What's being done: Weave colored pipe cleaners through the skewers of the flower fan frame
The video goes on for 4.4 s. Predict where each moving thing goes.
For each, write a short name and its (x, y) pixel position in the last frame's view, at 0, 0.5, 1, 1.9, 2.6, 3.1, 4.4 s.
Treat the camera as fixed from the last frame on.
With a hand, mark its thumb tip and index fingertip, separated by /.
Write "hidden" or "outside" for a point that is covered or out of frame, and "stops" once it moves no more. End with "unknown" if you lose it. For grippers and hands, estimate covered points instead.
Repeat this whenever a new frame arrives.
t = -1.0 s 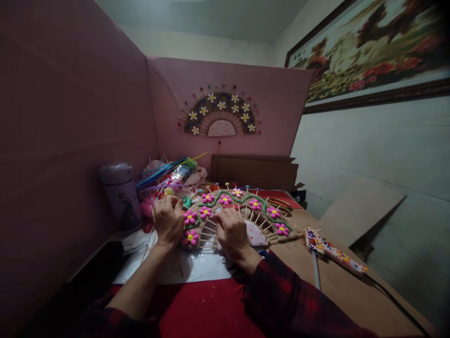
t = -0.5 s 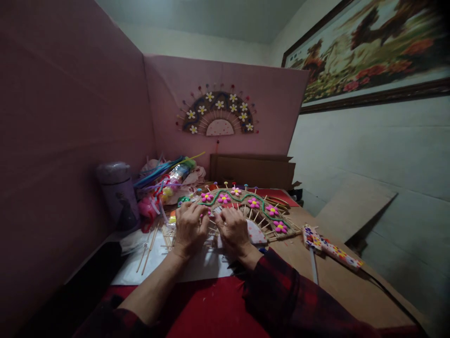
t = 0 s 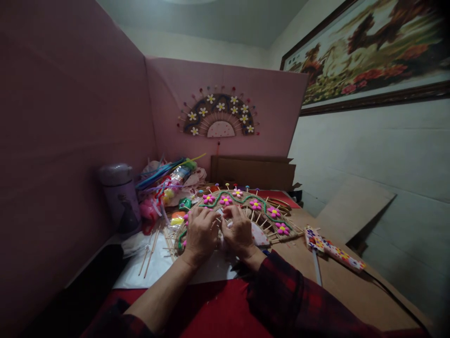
left hand: (217, 221)/(220, 219) (213, 221)/(218, 216) (211, 220)/(215, 217) (211, 216)/(213, 217) (210, 216)/(215, 215) (213, 216)/(217, 215) (238, 248)/(241, 233)
right hand: (225, 218)/(224, 214) (225, 216)/(226, 215) (226, 220)/(226, 217) (225, 216)/(226, 217) (227, 218)/(225, 214) (231, 217)/(226, 210) (237, 204)/(232, 197)

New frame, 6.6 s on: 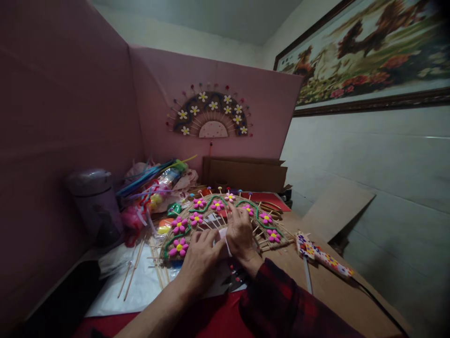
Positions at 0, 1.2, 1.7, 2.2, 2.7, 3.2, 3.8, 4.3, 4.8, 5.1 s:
left hand: (222, 252)/(228, 241) (221, 246)/(227, 236) (220, 248)/(228, 237) (220, 249)/(225, 239) (223, 245)/(228, 233) (220, 246)/(227, 232) (220, 246)/(225, 234) stops
right hand: (229, 215)/(224, 206) (222, 216)/(220, 212) (223, 215)/(220, 215) (216, 220)/(216, 229) (221, 215)/(222, 226) (225, 212)/(226, 219) (229, 215)/(237, 214) (239, 211)/(242, 215) (239, 215)/(240, 216) (241, 215)/(240, 216)

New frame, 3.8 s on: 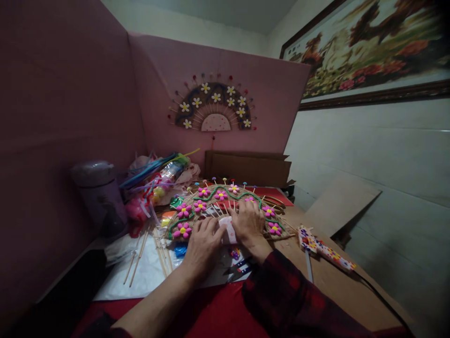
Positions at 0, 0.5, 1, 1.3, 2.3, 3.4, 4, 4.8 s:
left hand: (221, 238)/(226, 227) (219, 240)/(223, 226) (219, 239)/(224, 226) (218, 239)/(224, 226) (226, 241)/(231, 228) (174, 197)/(175, 205) (167, 195)/(181, 207) (171, 197)/(178, 205)
right hand: (231, 209)/(239, 207) (241, 205)/(244, 209) (241, 208)/(242, 210) (243, 209)/(242, 209) (224, 208)/(226, 216) (210, 227)/(214, 224) (213, 222)/(216, 225) (213, 220)/(217, 222)

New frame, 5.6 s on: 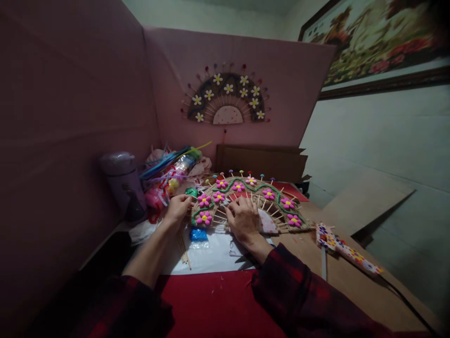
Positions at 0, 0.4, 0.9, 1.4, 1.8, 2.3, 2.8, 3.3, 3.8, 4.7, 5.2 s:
purple pipe cleaner: hidden hidden hidden (190, 165) (174, 147) (182, 187) (178, 214) stops
red pipe cleaner: hidden hidden hidden hidden hidden hidden (171, 175) (178, 186) stops
pale pink pipe cleaner: hidden hidden hidden hidden hidden hidden hidden hidden hidden (214, 202) (211, 219)
left hand: (195, 198)/(197, 200) (183, 194)/(179, 199) (167, 183)/(166, 182) (174, 173)/(177, 172) (171, 160)/(170, 161) (173, 200)/(172, 201) (161, 185)/(162, 186) (165, 186)/(164, 184) (167, 169)/(170, 165) (214, 195)/(212, 194) (211, 199)/(202, 200)
right hand: (228, 208)/(231, 211) (226, 209)/(229, 211) (227, 208)/(230, 215) (227, 210)/(229, 215) (226, 210)/(229, 216) (226, 210)/(229, 217) (226, 211)/(229, 217) (227, 211)/(230, 217) (226, 210)/(230, 216) (219, 215)/(222, 224) (214, 235)/(215, 236)

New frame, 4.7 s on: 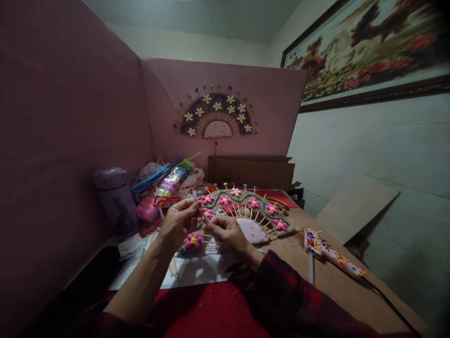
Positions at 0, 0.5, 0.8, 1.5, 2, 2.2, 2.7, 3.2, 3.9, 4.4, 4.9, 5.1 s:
pale pink pipe cleaner: (201, 212) (198, 229) (198, 229) (209, 237) (218, 220) (221, 218) (227, 212) (225, 200) (225, 202) (230, 207) (226, 207) (225, 208)
left hand: (201, 205)/(199, 205) (198, 209)/(190, 211) (195, 207)/(191, 210) (194, 206)/(195, 206) (220, 230)/(218, 234) (221, 231)/(219, 235) (214, 230)/(214, 237) (216, 220)/(216, 233) (215, 224)/(214, 228) (217, 226)/(213, 234) (217, 223)/(214, 223) (217, 224)/(213, 226)
right hand: (206, 225)/(210, 233) (200, 245)/(202, 246) (199, 239)/(200, 246) (206, 225)/(209, 230) (218, 212)/(224, 217) (219, 212)/(225, 216) (225, 209)/(230, 214) (215, 214)/(220, 221) (214, 217)/(218, 222) (215, 221)/(217, 223) (216, 214)/(221, 219) (214, 215)/(218, 220)

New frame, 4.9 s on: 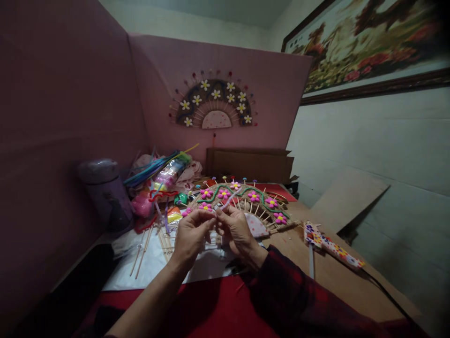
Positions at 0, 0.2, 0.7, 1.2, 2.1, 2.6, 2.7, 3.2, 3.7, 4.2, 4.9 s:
pale pink pipe cleaner: (228, 202) (226, 203) (221, 207) (228, 202) (229, 205) (230, 205) (230, 208) (231, 205) (230, 207) (228, 214) (230, 207)
left hand: (218, 219)/(214, 219) (218, 219)/(213, 221) (208, 222)/(209, 228) (215, 216)/(211, 219) (212, 217)/(214, 220) (208, 221)/(210, 227) (207, 222)/(209, 228) (213, 218)/(214, 218) (212, 218)/(213, 216) (208, 218)/(209, 226) (209, 218)/(211, 218)
right hand: (217, 210)/(221, 214) (215, 211)/(219, 215) (209, 216)/(217, 221) (216, 209)/(219, 213) (215, 210)/(219, 212) (213, 212)/(217, 215) (210, 218)/(213, 218) (218, 208)/(222, 209) (218, 208)/(219, 212) (209, 217)/(212, 219) (215, 209)/(216, 217)

